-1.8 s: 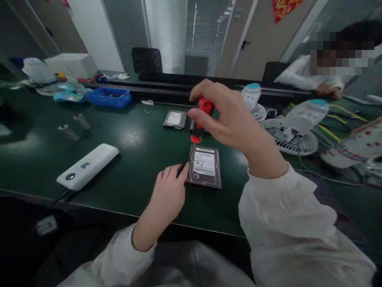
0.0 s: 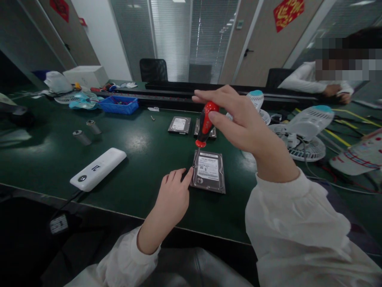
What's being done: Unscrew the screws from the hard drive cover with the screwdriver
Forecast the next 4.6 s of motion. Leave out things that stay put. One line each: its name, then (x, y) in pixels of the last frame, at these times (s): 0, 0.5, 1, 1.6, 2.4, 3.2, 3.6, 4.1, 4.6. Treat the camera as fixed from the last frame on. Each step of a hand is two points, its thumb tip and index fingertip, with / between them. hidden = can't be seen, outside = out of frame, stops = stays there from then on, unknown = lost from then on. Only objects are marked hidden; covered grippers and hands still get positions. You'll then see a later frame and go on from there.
right hand: (203, 112)/(186, 97) (203, 117)/(188, 101) (198, 118)/(195, 108) (209, 111)/(198, 107) (201, 118)/(203, 110) (202, 117)/(208, 118) (202, 111)/(206, 116) (204, 115)/(209, 118) (206, 111)/(207, 116)

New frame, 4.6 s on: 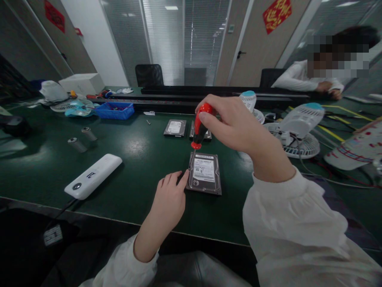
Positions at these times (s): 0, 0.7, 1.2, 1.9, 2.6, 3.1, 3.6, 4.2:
right hand: (195, 114)/(197, 119) (188, 126)/(193, 115) (191, 121)/(194, 115) (190, 118)/(194, 116) (199, 123)/(189, 115) (197, 122)/(187, 111) (187, 124)/(195, 124) (194, 118)/(189, 114)

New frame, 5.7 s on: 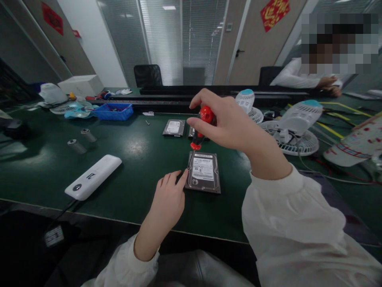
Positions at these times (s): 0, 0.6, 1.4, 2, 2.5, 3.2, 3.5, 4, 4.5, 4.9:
right hand: (188, 122)/(189, 112) (196, 126)/(192, 113) (191, 119)/(192, 112) (192, 123)/(189, 110) (189, 123)/(191, 114) (196, 126)/(191, 117) (185, 125)/(192, 117) (192, 117)/(191, 119) (196, 130)/(191, 117) (188, 123)/(191, 117)

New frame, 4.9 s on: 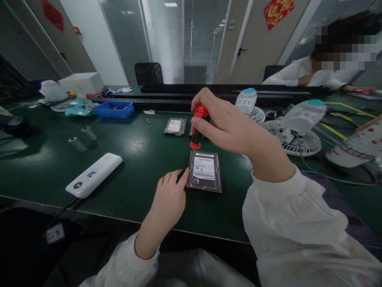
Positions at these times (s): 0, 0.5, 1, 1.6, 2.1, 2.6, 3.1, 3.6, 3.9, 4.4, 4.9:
right hand: (190, 122)/(193, 116) (192, 126)/(193, 119) (194, 134)/(190, 116) (185, 130)/(191, 118) (186, 122)/(192, 115) (186, 125)/(188, 111) (197, 128)/(194, 117) (191, 127)/(192, 115) (195, 123)/(193, 117) (191, 126)/(191, 116) (188, 127)/(195, 118)

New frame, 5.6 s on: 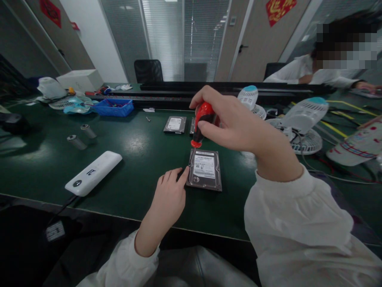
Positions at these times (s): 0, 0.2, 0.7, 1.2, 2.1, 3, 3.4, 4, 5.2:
right hand: (193, 124)/(190, 113) (187, 122)/(194, 111) (186, 127)/(190, 114) (188, 122)/(193, 113) (192, 116)/(197, 115) (197, 118)/(194, 113) (198, 120)/(196, 114) stops

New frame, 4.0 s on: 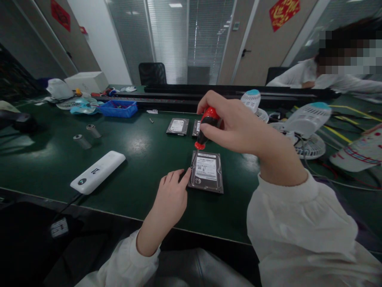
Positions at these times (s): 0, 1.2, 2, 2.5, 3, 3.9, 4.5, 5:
right hand: (201, 127)/(198, 118) (202, 125)/(194, 114) (190, 128)/(197, 115) (196, 116)/(193, 111) (201, 118)/(197, 119) (203, 125)/(196, 117) (194, 122)/(198, 118) (193, 120)/(192, 107)

